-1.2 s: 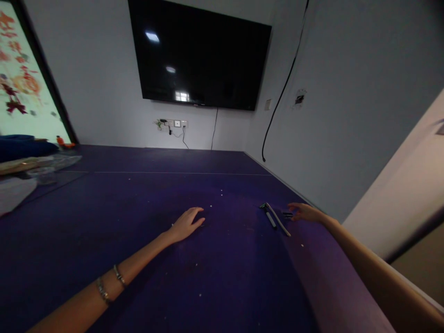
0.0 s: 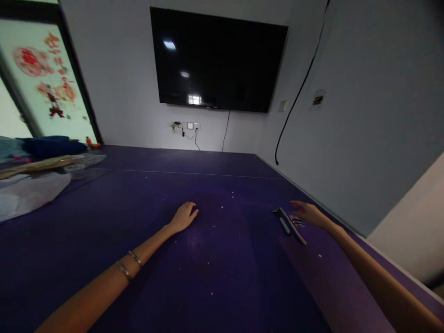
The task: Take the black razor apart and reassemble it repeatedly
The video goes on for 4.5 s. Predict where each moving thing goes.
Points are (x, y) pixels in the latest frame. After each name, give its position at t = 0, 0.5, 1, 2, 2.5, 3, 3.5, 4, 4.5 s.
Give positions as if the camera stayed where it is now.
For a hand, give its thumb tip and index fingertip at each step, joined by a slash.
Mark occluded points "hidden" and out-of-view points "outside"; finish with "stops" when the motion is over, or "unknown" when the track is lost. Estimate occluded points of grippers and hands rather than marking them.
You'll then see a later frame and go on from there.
black and silver razor handle: (284, 224) (284, 224) (284, 224) (284, 224) (284, 224) (284, 224) (282, 221) (282, 220) (244, 209)
black razor head: (276, 212) (276, 212) (276, 212) (276, 212) (276, 212) (276, 212) (276, 211) (273, 211) (235, 197)
left hand: (198, 210)/(197, 207) (193, 209)/(191, 204) (194, 210)/(192, 207) (192, 212)/(191, 207) (192, 212)/(192, 207) (192, 211)/(191, 207) (192, 211)/(191, 207) (192, 211)/(191, 207) (233, 210)/(230, 217)
right hand: (294, 212)/(288, 203) (250, 215)/(245, 209) (246, 218)/(243, 212) (246, 218)/(243, 212) (246, 218)/(242, 212) (283, 207)/(280, 203) (286, 228)/(287, 228) (287, 226)/(286, 227) (249, 215)/(247, 216)

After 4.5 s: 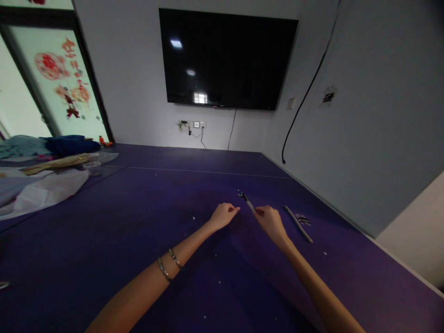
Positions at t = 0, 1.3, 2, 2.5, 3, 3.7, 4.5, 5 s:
black and silver razor handle: (250, 205) (212, 211) (212, 207) (212, 206) (212, 207) (211, 207) (211, 212) (211, 212)
black razor head: (241, 194) (212, 201) stops
long curved grey tool: (298, 224) (295, 219) (293, 221) (235, 212) (224, 210) stops
left hand: (239, 207)/(236, 214) (215, 208)/(212, 210) (214, 210)/(210, 215) (214, 211)/(210, 215) (214, 211)/(210, 215) (214, 211)/(209, 215) (202, 205)/(198, 201) (202, 205)/(197, 201)
right hand: (255, 212)/(253, 213) (297, 225)/(297, 227) (292, 227)/(297, 236) (235, 218)/(238, 224) (222, 217)/(226, 219) (221, 216)/(225, 221) (280, 205)/(281, 200) (301, 222)/(306, 214)

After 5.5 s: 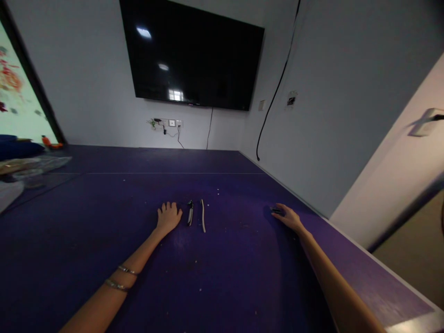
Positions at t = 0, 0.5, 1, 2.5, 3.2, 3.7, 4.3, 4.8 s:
clear razor cartridge case: (277, 211) (230, 208) (212, 210) stops
right hand: (273, 213)/(276, 205) (226, 213)/(229, 201) (208, 217)/(212, 203) (213, 215)/(213, 203) (199, 222)/(204, 226) (199, 221)/(203, 227) (225, 205)/(225, 207) (237, 210)/(237, 206)

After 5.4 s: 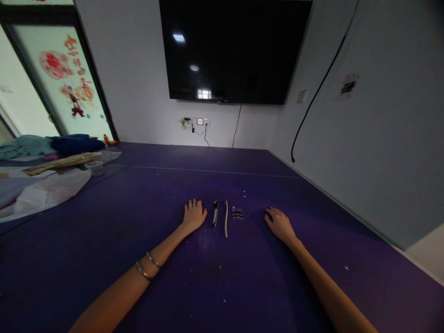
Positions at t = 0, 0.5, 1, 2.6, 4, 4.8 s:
black and silver razor handle: (215, 216) (215, 216) (216, 217) (201, 208) (224, 216) (225, 217)
black razor head: (215, 203) (215, 203) hidden (206, 198) (229, 206) (229, 206)
left hand: (205, 209)/(200, 202) (203, 205)/(201, 203) (221, 209)/(216, 209) (208, 194)/(205, 205) (227, 213)/(228, 224) (228, 215)/(229, 224)
right hand: (266, 216)/(266, 210) (266, 215)/(266, 210) (266, 215)/(266, 210) (267, 215)/(266, 210) (234, 210)/(231, 209) (235, 210)/(232, 208)

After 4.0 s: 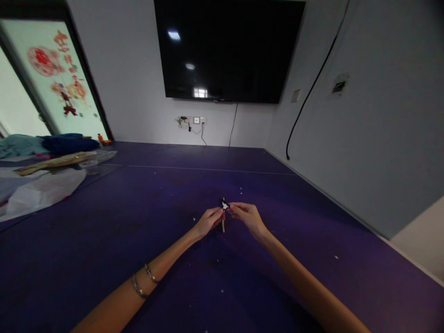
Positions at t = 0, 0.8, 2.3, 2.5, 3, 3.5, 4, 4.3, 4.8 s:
black and silver razor handle: (221, 212) (222, 213) (223, 212) (222, 212) (222, 212) (223, 213) (214, 202) (201, 190) (200, 191)
left hand: (224, 209)/(225, 220) (225, 210)/(226, 219) (225, 212)/(228, 218) (225, 210)/(225, 220) (224, 212)/(225, 220) (227, 214)/(227, 223) (215, 200)/(218, 212) (201, 185)/(206, 195) (201, 184)/(206, 195)
right hand: (231, 206)/(227, 205) (232, 205)/(228, 204) (232, 205)/(229, 203) (233, 205)/(229, 203) (232, 205)/(228, 203) (234, 205)/(229, 203) (235, 198)/(230, 197) (215, 200)/(214, 201) (213, 201)/(213, 201)

